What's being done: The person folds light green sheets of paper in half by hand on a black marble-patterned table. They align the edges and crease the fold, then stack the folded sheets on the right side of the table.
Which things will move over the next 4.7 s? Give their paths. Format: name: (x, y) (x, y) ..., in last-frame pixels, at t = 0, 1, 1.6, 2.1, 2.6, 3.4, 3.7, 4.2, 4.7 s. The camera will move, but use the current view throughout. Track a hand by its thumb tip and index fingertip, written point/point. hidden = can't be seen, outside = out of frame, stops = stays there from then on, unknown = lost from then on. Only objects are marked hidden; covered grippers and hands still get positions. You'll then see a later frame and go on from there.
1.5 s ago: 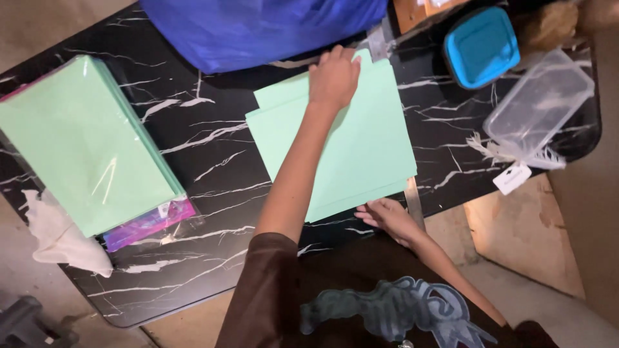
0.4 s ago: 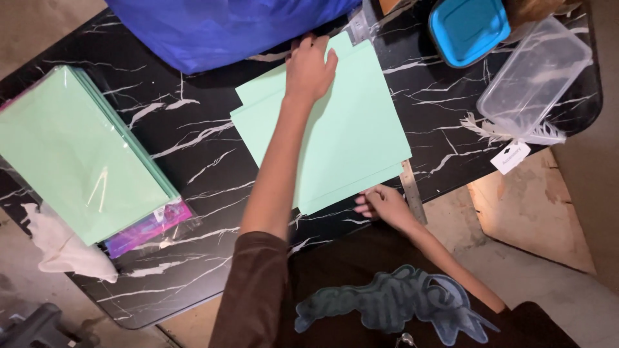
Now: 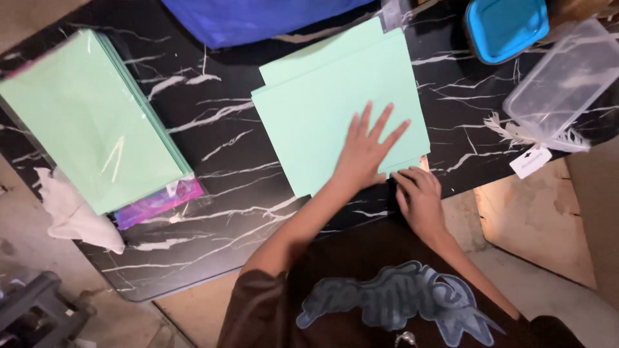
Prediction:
stack of light green paper sheets: (340, 110) (334, 114) (333, 120) (335, 115) (333, 116) (327, 125) (326, 132) (327, 134) (327, 121)
left hand: (389, 173)/(399, 112) (382, 175)/(398, 132) (322, 148)/(291, 120) (278, 147)/(269, 140) (277, 173)/(267, 161) (297, 205)/(299, 202) (296, 217)/(298, 207) (304, 228)/(291, 203) (301, 226)/(288, 201)
right hand: (396, 190)/(394, 177) (392, 195)/(388, 177) (393, 161)/(405, 152) (408, 85)/(416, 95) (333, 193)/(333, 162) (317, 209)/(309, 194) (317, 210)/(310, 197) (315, 212)/(311, 202) (404, 167)/(410, 159)

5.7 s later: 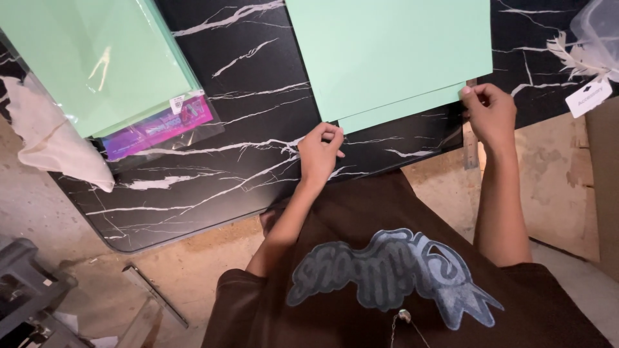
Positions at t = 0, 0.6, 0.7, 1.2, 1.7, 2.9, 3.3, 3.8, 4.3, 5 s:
left hand: (341, 130)/(341, 133) (340, 133)/(340, 132) (342, 134)/(342, 128) (342, 131)/(343, 127) (367, 143)/(338, 123) (350, 132)/(349, 139) (341, 132)/(347, 143) (343, 133)/(337, 140) (337, 133)/(335, 131) (347, 130)/(348, 123)
right hand: (467, 86)/(467, 95) (461, 95)/(471, 95) (467, 90)/(472, 85) (466, 87)/(473, 83) (463, 87)/(468, 79) (465, 89)/(461, 92) (465, 89)/(467, 98) (453, 89)/(465, 86) (444, 91)/(466, 84) (449, 84)/(466, 79)

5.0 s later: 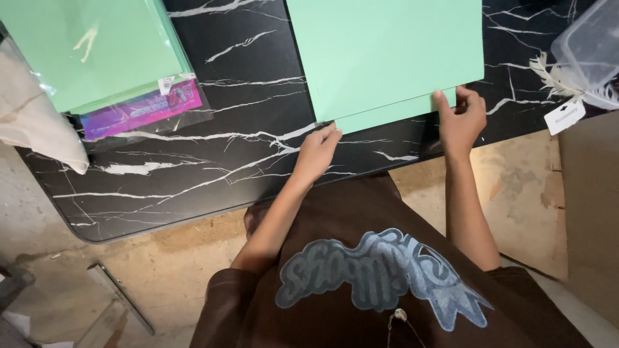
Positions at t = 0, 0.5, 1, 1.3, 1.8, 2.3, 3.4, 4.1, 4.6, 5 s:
stack of light green paper sheets: (390, 31) (389, 28) (386, 26) (392, 20) (386, 28) (384, 29) (371, 37) (371, 33) (375, 31) (370, 33)
left hand: (340, 129)/(340, 124) (384, 143)/(371, 130) (394, 150)/(394, 119) (396, 112)/(425, 48) (381, 116)/(399, 51) (374, 102)/(387, 56) outside outside (313, 50)/(277, 44) (306, 34)/(274, 33)
right hand: (438, 93)/(454, 89) (430, 91)/(455, 88) (435, 93)/(456, 86) (415, 121)/(413, 125) (412, 123)/(430, 119) (401, 130)/(436, 119) (405, 114)/(389, 110) (395, 108)/(379, 108) (458, 3)/outside (465, 9)/(468, 21)

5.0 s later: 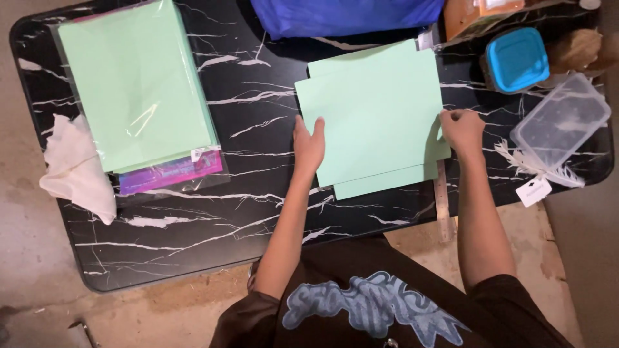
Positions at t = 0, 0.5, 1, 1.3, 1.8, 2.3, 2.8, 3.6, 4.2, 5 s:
left hand: (324, 119)/(297, 115) (310, 84)/(300, 91) (303, 75)/(298, 87) (298, 78)/(306, 91) (295, 96)/(294, 94) (308, 138)/(311, 135) (309, 142)/(311, 135) (341, 206)/(328, 152) (345, 201)/(325, 153) (359, 118)/(337, 86)
right hand: (448, 107)/(451, 114) (448, 86)/(450, 84) (441, 61)/(440, 60) (439, 65)/(437, 65) (448, 80)/(444, 68) (447, 97)/(445, 91) (447, 104)/(443, 98) (427, 179)/(442, 161) (427, 179)/(437, 164) (432, 178)/(437, 179)

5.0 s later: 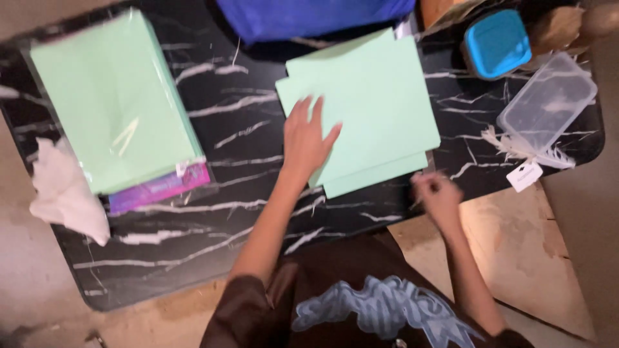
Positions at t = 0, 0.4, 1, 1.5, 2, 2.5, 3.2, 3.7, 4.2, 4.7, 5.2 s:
stack of light green paper sheets: (358, 112) (357, 110) (358, 111) (357, 112) (375, 109) (370, 112) (365, 112) (365, 112) (393, 107) (388, 108) (371, 116)
left hand: (339, 124)/(312, 95) (366, 50)/(351, 43) (348, 51)/(343, 58) (350, 52)/(339, 57) (357, 63)/(347, 48) (369, 69)/(358, 57) (365, 73)/(354, 60) (362, 70)/(354, 59) (324, 114)/(315, 110) (324, 118)/(312, 119) (316, 139)/(328, 136)
right hand: (419, 174)/(425, 174) (387, 177)/(376, 183) (385, 176)/(374, 189) (380, 179)/(371, 191) (425, 166)/(414, 176) (410, 158)/(395, 165) (402, 183)/(391, 195) (397, 181)/(386, 192) (470, 85)/(480, 76) (455, 75)/(456, 81) (471, 92)/(473, 82)

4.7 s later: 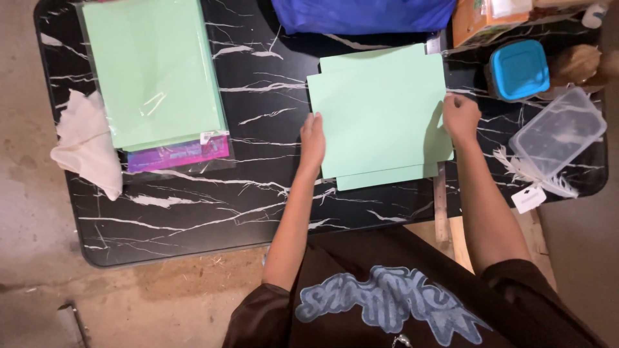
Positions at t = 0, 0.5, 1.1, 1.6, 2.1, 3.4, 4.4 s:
stack of light green paper sheets: (381, 116) (363, 121) stops
light green paper sheet: hidden hidden hidden hidden (129, 91) (227, 193) (288, 174)
light green paper sheet: hidden hidden hidden hidden hidden (25, 125) (116, 91)
left hand: (318, 115)/(309, 116) (308, 133)/(321, 134) (279, 207)/(280, 200) (134, 192)/(121, 166) (129, 155)/(128, 146) (46, 188)/(48, 184) (134, 153)/(131, 150)
right hand: (447, 96)/(448, 102) (459, 112)/(462, 104) (347, 174)/(341, 167) (319, 184)/(315, 177) (270, 204)/(267, 197) (254, 200)/(263, 189) (313, 185)/(321, 184)

